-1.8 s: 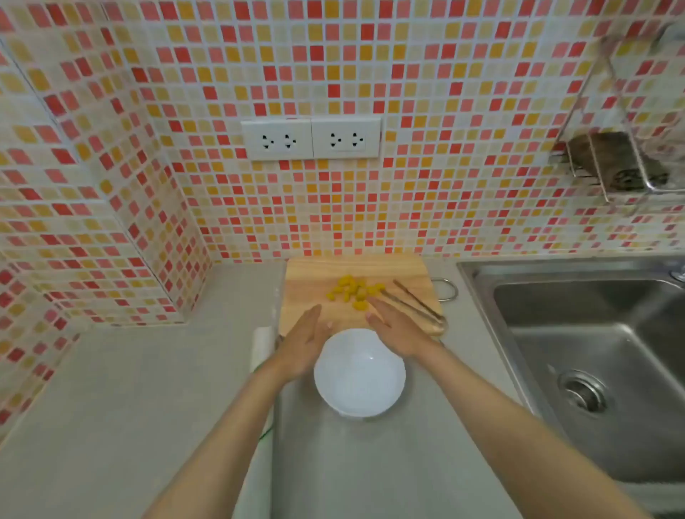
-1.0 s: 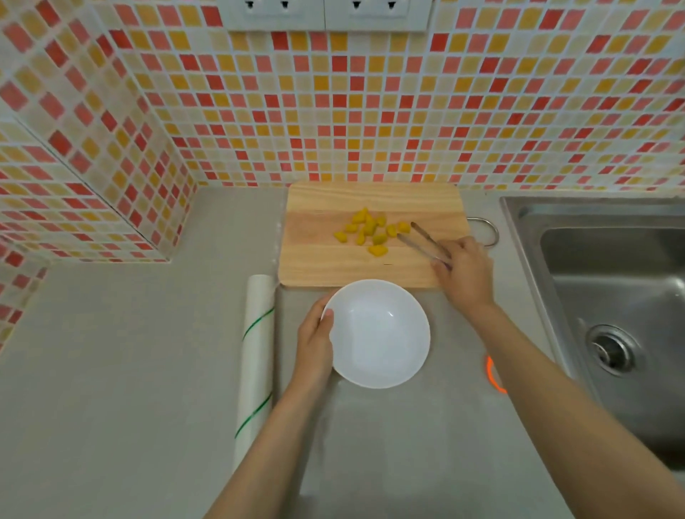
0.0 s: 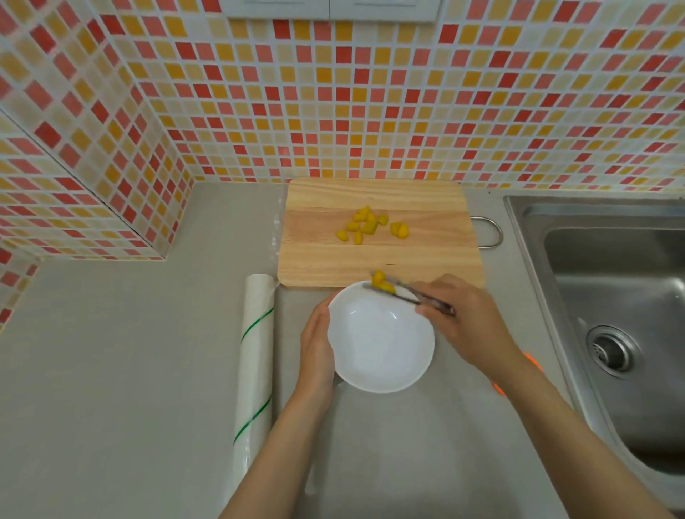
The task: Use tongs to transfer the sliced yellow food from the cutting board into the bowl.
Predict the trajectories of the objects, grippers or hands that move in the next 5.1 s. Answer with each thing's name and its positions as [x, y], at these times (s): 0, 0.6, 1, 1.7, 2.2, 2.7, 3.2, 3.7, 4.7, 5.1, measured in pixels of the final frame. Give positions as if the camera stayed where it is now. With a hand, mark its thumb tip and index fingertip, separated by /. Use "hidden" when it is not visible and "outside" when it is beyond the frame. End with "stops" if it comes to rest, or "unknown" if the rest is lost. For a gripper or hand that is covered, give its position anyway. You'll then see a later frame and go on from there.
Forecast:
metal tongs: [411, 294] [420, 239] [421, 249] [415, 244] [400, 236] [430, 282] [373, 238] [395, 275] [393, 226] [431, 275]
yellow food piece: [385, 287] [361, 352] stops
yellow food piece: [378, 278] [360, 324] stops
yellow food piece: [404, 231] [404, 231] [406, 238] [385, 373] stops
yellow food piece: [395, 228] [395, 228] [397, 232] [373, 364] stops
yellow food piece: hidden hidden hidden hidden [373, 223] [393, 352] stops
yellow food piece: [342, 235] [342, 235] [342, 235] [342, 235] [342, 235] [342, 235] [342, 235] [351, 265] [379, 338] [379, 338]
yellow food piece: [358, 238] [358, 238] [358, 238] [358, 238] [358, 238] [358, 238] [354, 236] [367, 266] [386, 328] [386, 328]
yellow food piece: hidden hidden hidden hidden hidden hidden hidden hidden [378, 221] [393, 256]
right hand: [418, 308]/[406, 284] [427, 255]/[425, 240] [429, 258]/[425, 247] [421, 261]/[421, 235] [407, 250]/[404, 231] [433, 304]/[427, 271] [382, 249]/[376, 230] [404, 285]/[395, 268] [402, 234]/[397, 224] [438, 289]/[431, 269]

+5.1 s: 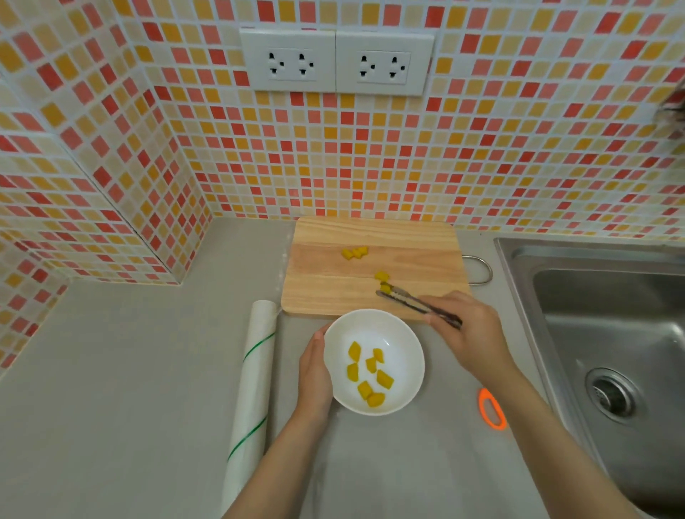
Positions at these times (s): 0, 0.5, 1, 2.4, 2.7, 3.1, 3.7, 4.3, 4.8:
metal tongs: [418, 305] [426, 292] [408, 290] [383, 258] [406, 303] [421, 301] [358, 255] [391, 343] [422, 317]
yellow food piece: [386, 288] [361, 363] [361, 363] [361, 363] [361, 363] hidden hidden hidden hidden
yellow food piece: [382, 276] [382, 276] [385, 279] [398, 375] stops
yellow food piece: [361, 251] [361, 251] [361, 251] [359, 251] [371, 289] [365, 345] [365, 345] hidden hidden
yellow food piece: [348, 254] [348, 254] [348, 254] [348, 254] [348, 254] [348, 254] [343, 250] [363, 339] [368, 364]
right hand: [426, 318]/[420, 300] [432, 309]/[429, 283] [416, 298]/[409, 287] [389, 267]/[387, 256] [412, 318]/[406, 295] [427, 320]/[421, 292] [365, 261]/[364, 258] [402, 353]/[392, 336] [434, 334]/[428, 305]

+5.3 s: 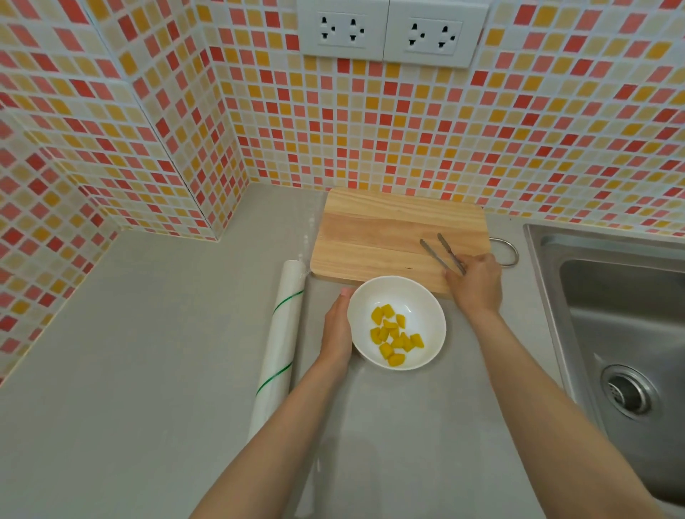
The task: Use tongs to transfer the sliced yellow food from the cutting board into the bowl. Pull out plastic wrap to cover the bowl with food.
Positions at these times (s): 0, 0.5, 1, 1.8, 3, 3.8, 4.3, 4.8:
plastic wrap roll with green stripe: [278, 351] [277, 368] [280, 349] [318, 324] [350, 323] [357, 337] [340, 317] [308, 307]
clear plastic wrap sheet: hidden hidden hidden [340, 334] [396, 323] [412, 321] [378, 325] [342, 321]
left hand: [355, 290]/[375, 299] [267, 274]/[280, 262] [263, 338]/[269, 307] [321, 324]/[316, 277] [357, 275]/[381, 305] [378, 286]/[395, 296] [351, 263]/[383, 268] [318, 251]/[351, 257]
right hand: [446, 270]/[458, 258] [325, 298]/[327, 266] [290, 328]/[289, 325] [351, 260]/[347, 283] [440, 257]/[426, 268] [461, 255]/[447, 268] [352, 409]/[340, 403] [361, 414]/[361, 423]

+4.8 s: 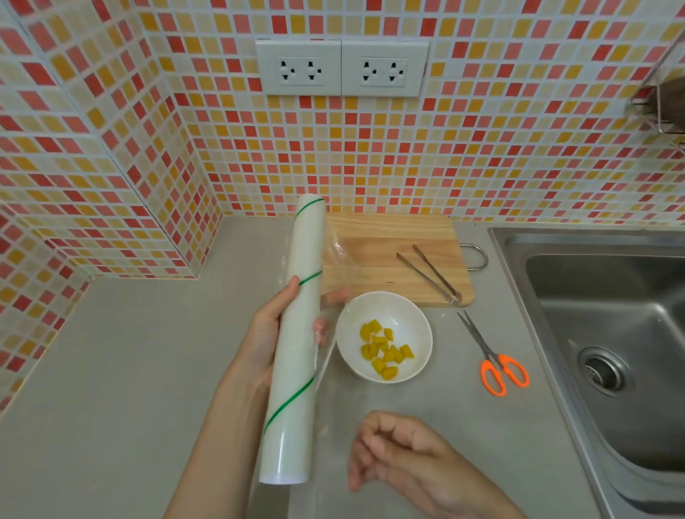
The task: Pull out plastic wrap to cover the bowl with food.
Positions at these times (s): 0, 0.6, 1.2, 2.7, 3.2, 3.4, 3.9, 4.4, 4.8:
plastic wrap roll with green stripe: [299, 334] [299, 339] [286, 343] [339, 342] [321, 338] [312, 338] [317, 351] [321, 351] [324, 353]
clear plastic wrap sheet: [334, 342] [329, 347] [326, 364] [387, 336] [390, 336] [383, 335] [379, 344] [380, 344] [385, 347]
left hand: [303, 278]/[335, 280] [294, 279]/[284, 251] [291, 281]/[286, 251] [351, 321]/[351, 293] [329, 298]/[314, 265] [331, 301]/[309, 260] [328, 319]/[306, 287] [330, 317]/[313, 289] [334, 320]/[315, 289]
right hand: [364, 433]/[365, 442] [321, 431]/[319, 443] [357, 467]/[356, 470] [443, 285]/[431, 285] [454, 282]/[449, 294] [451, 293]/[449, 302] [420, 314]/[423, 306] [413, 317]/[408, 332] [420, 330]/[423, 336]

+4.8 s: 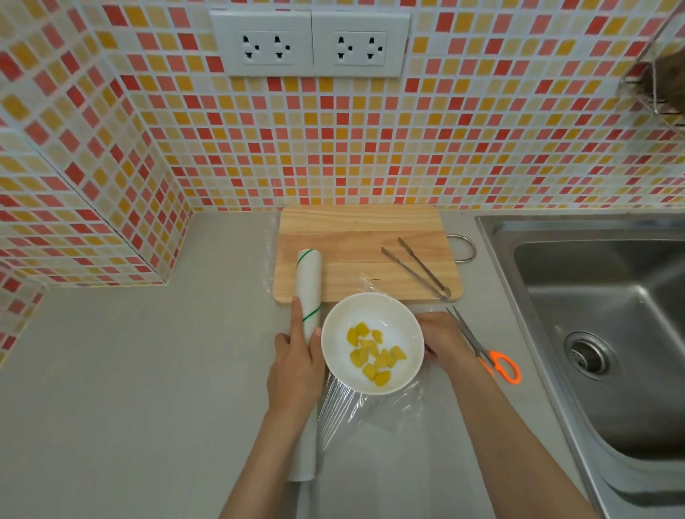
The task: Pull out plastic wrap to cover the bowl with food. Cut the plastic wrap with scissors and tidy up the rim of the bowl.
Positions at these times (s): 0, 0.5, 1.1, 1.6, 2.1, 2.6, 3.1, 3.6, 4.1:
plastic wrap roll with green stripe: [307, 362] [308, 361] [309, 362] [306, 362] [301, 361] [278, 364] stops
orange-handled scissors: [484, 353] [484, 353] [484, 353] [484, 353] [484, 353] [484, 353] [485, 361] outside [314, 494]
white bowl: [372, 344] [372, 344] [372, 344] [372, 341] [371, 341] [371, 341] [359, 338] stops
clear plastic wrap sheet: [372, 350] [372, 349] [374, 350] [369, 347] [364, 349] [358, 348] stops
left hand: [317, 325]/[294, 293] [317, 327]/[297, 295] [318, 328]/[296, 298] [314, 327]/[292, 297] [303, 325]/[289, 297] [285, 328]/[261, 298] [276, 326]/[261, 298] [271, 327]/[255, 302] [272, 331]/[255, 307]
right hand: [408, 328]/[412, 336] [385, 270]/[360, 289] [463, 292]/[425, 283] [416, 319]/[429, 298] [366, 396]/[389, 289] [370, 400]/[385, 290] [486, 371]/[497, 370] outside outside/[313, 510]

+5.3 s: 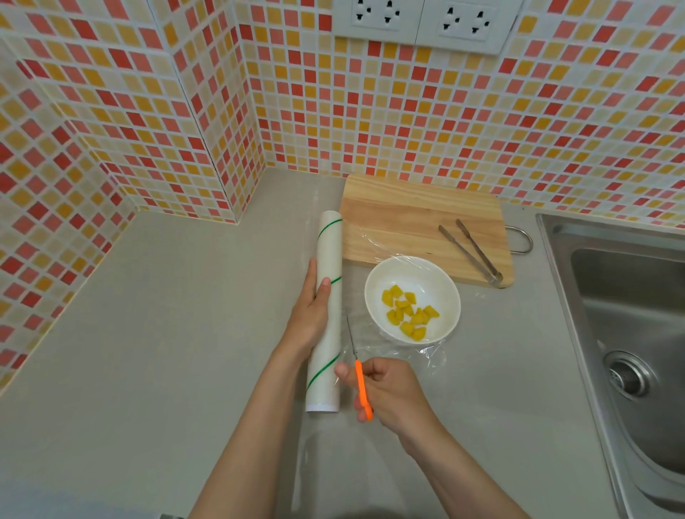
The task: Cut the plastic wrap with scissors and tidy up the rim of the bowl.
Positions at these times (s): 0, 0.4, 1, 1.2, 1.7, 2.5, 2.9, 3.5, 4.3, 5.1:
plastic wrap roll with green stripe: [326, 308] [323, 306] [321, 306] [319, 305] [314, 306] [305, 307] [297, 312] [291, 325] [302, 324] [299, 319]
orange-handled scissors: [356, 361] [353, 340] [348, 314] [345, 305] [340, 278] [335, 234] [329, 224] [445, 234] [509, 356] [517, 347]
clear plastic wrap sheet: [401, 305] [398, 303] [396, 299] [394, 297] [394, 293] [393, 293] [388, 292] [388, 292] [388, 292] [406, 311]
left hand: [325, 277]/[313, 256] [322, 274]/[309, 254] [319, 274]/[305, 253] [316, 272]/[303, 251] [312, 273]/[298, 250] [301, 273]/[288, 251] [293, 279]/[281, 255] [299, 303]/[283, 266] [323, 306]/[293, 272] [356, 260]/[362, 264]
right hand: [330, 363]/[349, 385] [328, 338]/[341, 364] [323, 307]/[344, 339] [321, 300]/[340, 332] [318, 269]/[328, 304] [314, 220]/[321, 255] [307, 208]/[317, 244] [438, 235]/[432, 241] [517, 371]/[519, 376] [432, 324]/[460, 287]

